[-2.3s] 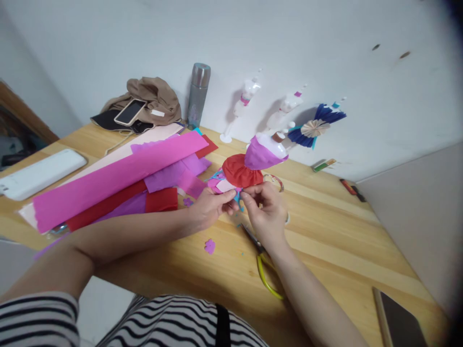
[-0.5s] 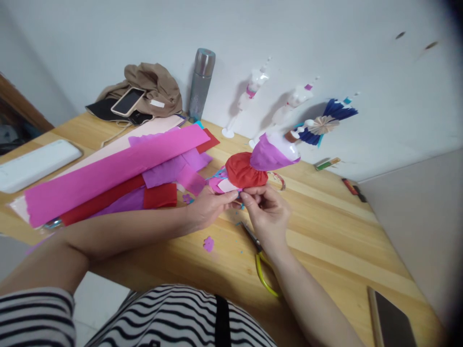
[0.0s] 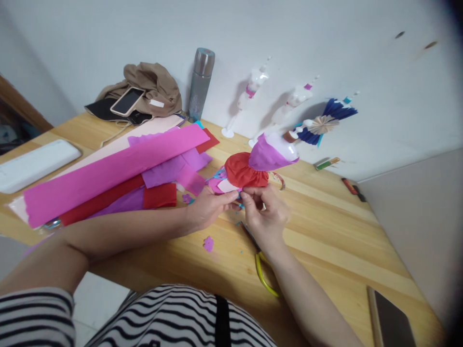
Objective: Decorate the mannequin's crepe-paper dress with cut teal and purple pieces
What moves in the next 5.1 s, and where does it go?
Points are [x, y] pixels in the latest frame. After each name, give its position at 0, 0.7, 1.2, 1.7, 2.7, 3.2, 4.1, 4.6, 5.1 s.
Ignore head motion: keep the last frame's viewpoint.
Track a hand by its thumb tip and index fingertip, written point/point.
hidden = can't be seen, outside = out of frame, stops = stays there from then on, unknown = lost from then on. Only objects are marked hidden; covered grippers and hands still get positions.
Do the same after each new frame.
purple paper flower cutout: [208, 244] [208, 244] [208, 244] [208, 244] [208, 244] [208, 244] [208, 244] [204, 239] [211, 261]
left hand: [243, 192]/[241, 185] [244, 194]/[241, 186] [245, 193]/[240, 185] [244, 193]/[241, 185] [243, 190]/[241, 185] [245, 193]/[242, 184] [246, 195]/[228, 203] [241, 204]/[225, 210] unknown
right hand: [245, 192]/[241, 198] [245, 193]/[241, 201] [243, 193]/[235, 195] [245, 191]/[243, 201] [247, 193]/[239, 192] [234, 251]/[236, 258] [216, 239]/[205, 238] [211, 239]/[206, 239] [210, 256]/[214, 264]

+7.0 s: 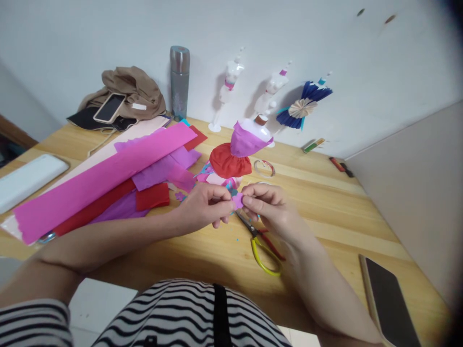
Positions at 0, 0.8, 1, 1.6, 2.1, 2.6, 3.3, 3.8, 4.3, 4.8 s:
purple paper flower cutout: [237, 201] [247, 206] [246, 208] [242, 221] [241, 215] [240, 211] [236, 216] [234, 215] stops
purple paper flower cutout: hidden hidden hidden hidden [248, 214] [250, 206] [243, 210] [244, 205] [242, 207] [244, 212]
left hand: [235, 208]/[226, 217] [235, 205]/[226, 216] [235, 206]/[227, 215] [247, 202]/[235, 222] [245, 205]/[231, 210] [245, 202]/[234, 206] [240, 218]/[231, 219] [240, 214]/[233, 216] [235, 216]/[230, 216] [233, 222]/[231, 220]
right hand: [237, 197]/[242, 208] [241, 198]/[246, 203] [240, 197]/[246, 203] [241, 211]/[247, 220] [257, 200]/[251, 217] [246, 210]/[250, 210] [240, 211]/[243, 210] [230, 213]/[242, 211] [228, 213]/[241, 216] [233, 220]/[243, 222]

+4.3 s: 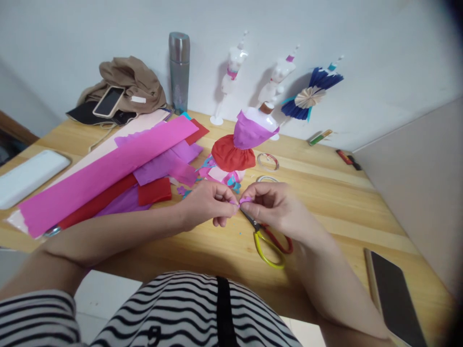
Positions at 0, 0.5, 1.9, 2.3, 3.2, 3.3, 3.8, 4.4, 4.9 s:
purple paper flower cutout: [236, 207] [235, 206] [234, 201] [241, 201] [242, 196] [239, 196] [237, 201] [242, 195] [240, 198]
purple paper flower cutout: [245, 200] [248, 205] [251, 205] [242, 218] [230, 238] stops
left hand: [238, 210]/[233, 210] [236, 215]/[234, 214] [234, 207]/[231, 210] [249, 206]/[240, 207] [250, 200]/[246, 198] [248, 191]/[242, 199] [237, 165]/[243, 203] [255, 209]/[238, 213] [247, 204]/[235, 213]
right hand: [231, 206]/[244, 209] [236, 213]/[246, 215] [239, 206]/[246, 214] [247, 211]/[239, 227] [235, 222]/[239, 229] [236, 219]/[242, 227] [250, 198]/[236, 203] [242, 193]/[247, 197] [240, 196]/[248, 200]

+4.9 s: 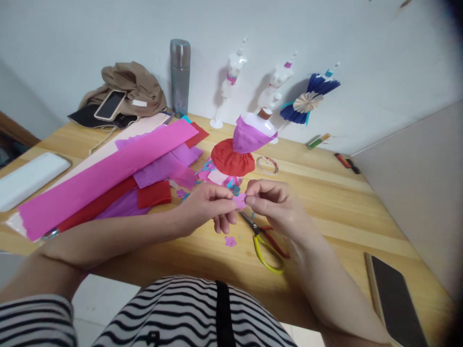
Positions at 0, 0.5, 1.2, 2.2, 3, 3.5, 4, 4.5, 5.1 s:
purple paper flower cutout: [239, 201] [240, 200] [239, 203] [239, 191] [236, 180] [233, 187] stops
left hand: [247, 208]/[234, 217] [245, 194]/[232, 212] [249, 199]/[232, 214] [234, 206]/[225, 209] [233, 185]/[226, 189] [234, 185]/[227, 187] [233, 183]/[225, 189] [232, 181]/[226, 189] [234, 185]/[228, 189]
right hand: [239, 199]/[248, 204] [239, 196]/[247, 202] [237, 199]/[246, 205] [242, 188]/[245, 197] [237, 178]/[243, 186] [234, 186]/[240, 195] [227, 192]/[234, 196] [233, 190]/[237, 196] [228, 194]/[236, 200]

